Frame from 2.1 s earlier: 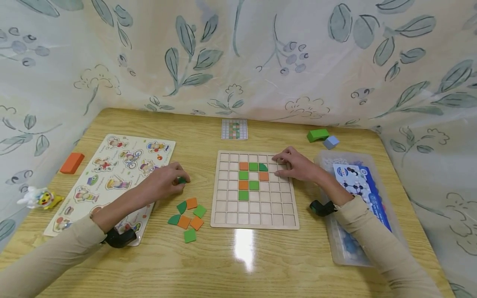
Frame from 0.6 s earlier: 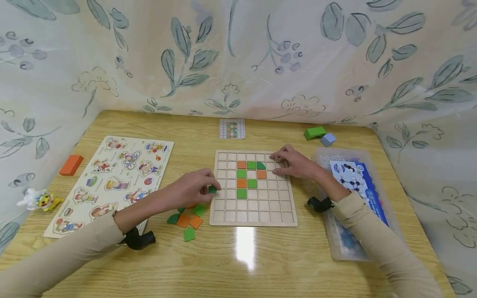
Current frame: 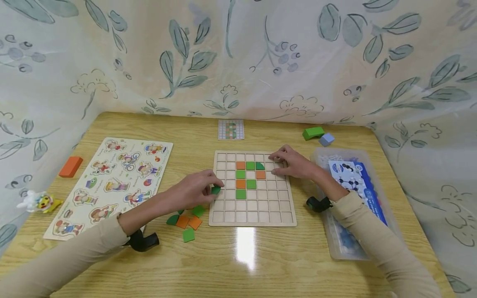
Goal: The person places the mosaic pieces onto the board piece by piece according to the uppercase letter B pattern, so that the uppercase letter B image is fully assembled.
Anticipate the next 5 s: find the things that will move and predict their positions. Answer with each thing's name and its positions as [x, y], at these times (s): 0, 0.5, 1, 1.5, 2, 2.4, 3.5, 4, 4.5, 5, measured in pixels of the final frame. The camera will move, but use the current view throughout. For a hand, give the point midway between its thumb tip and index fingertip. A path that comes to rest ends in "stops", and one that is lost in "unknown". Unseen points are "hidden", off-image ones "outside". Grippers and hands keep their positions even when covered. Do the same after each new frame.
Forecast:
dark green quarter-circle tile: [215, 190] [228, 190] [247, 189] [252, 189] [252, 191] [260, 188] [259, 184] stops
left hand: [220, 193] [233, 192] [251, 191] [257, 194] [258, 195] [265, 192] [266, 189] [245, 193] [183, 193] [178, 202]

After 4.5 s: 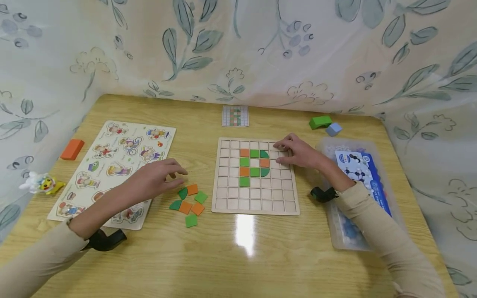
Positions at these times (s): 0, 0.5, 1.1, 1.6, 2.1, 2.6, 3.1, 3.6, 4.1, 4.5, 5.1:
left hand: [186, 181] [181, 190] [184, 191] [183, 195] [185, 193] [188, 191] [194, 194] [203, 200] [201, 201] [202, 202] [205, 200]

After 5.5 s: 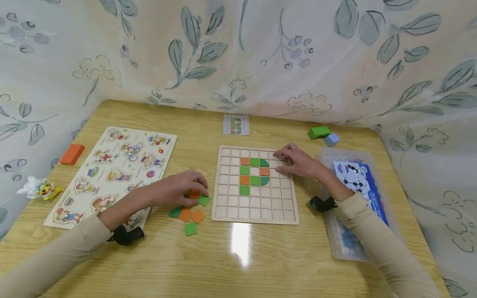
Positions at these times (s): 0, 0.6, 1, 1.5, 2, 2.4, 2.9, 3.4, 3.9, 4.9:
orange square tile: [194, 195] [202, 188] [240, 191] [259, 193] [257, 192] [255, 193] [252, 190] stops
left hand: [204, 202] [207, 194] [245, 197] [265, 199] [261, 199] [260, 197] [242, 194] [182, 198] [190, 196] [186, 204]

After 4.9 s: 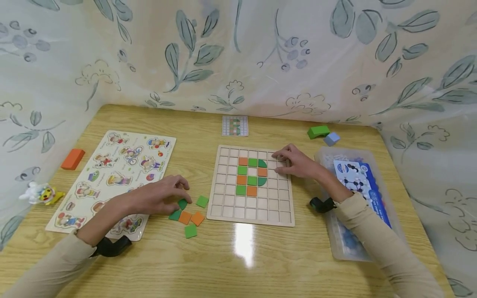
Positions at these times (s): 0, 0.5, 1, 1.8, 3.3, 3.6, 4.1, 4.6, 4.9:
dark green quarter-circle tile: [183, 204] [184, 200] [221, 196] [261, 199] [264, 194] stops
left hand: [185, 206] [188, 203] [225, 200] [266, 201] [267, 198] [267, 198] [266, 199] [263, 200] [247, 200]

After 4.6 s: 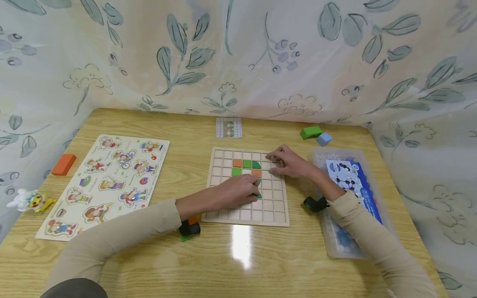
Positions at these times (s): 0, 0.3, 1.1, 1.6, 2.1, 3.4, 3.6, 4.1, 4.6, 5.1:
orange square tile: [179, 221] [179, 221] [179, 221] [179, 221] [179, 221] [185, 211] [195, 207] [229, 205] [234, 204] [235, 203]
left hand: [258, 201] [241, 200] [177, 212] [177, 217] [179, 221] [189, 214] [200, 210] [231, 209] [236, 209] [238, 209]

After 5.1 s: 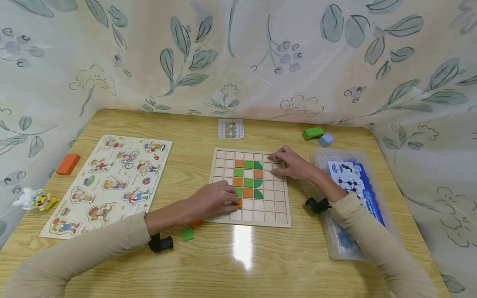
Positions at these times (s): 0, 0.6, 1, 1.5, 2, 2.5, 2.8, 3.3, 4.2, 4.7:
light green square tile: [199, 204] [199, 204] [199, 204] [199, 204] [199, 204] [199, 204] [199, 204] [200, 205] [234, 215] [236, 213]
left hand: [239, 209] [236, 213] [191, 213] [174, 218] [177, 220] [187, 217] [196, 211] [198, 209] [233, 221] [237, 219]

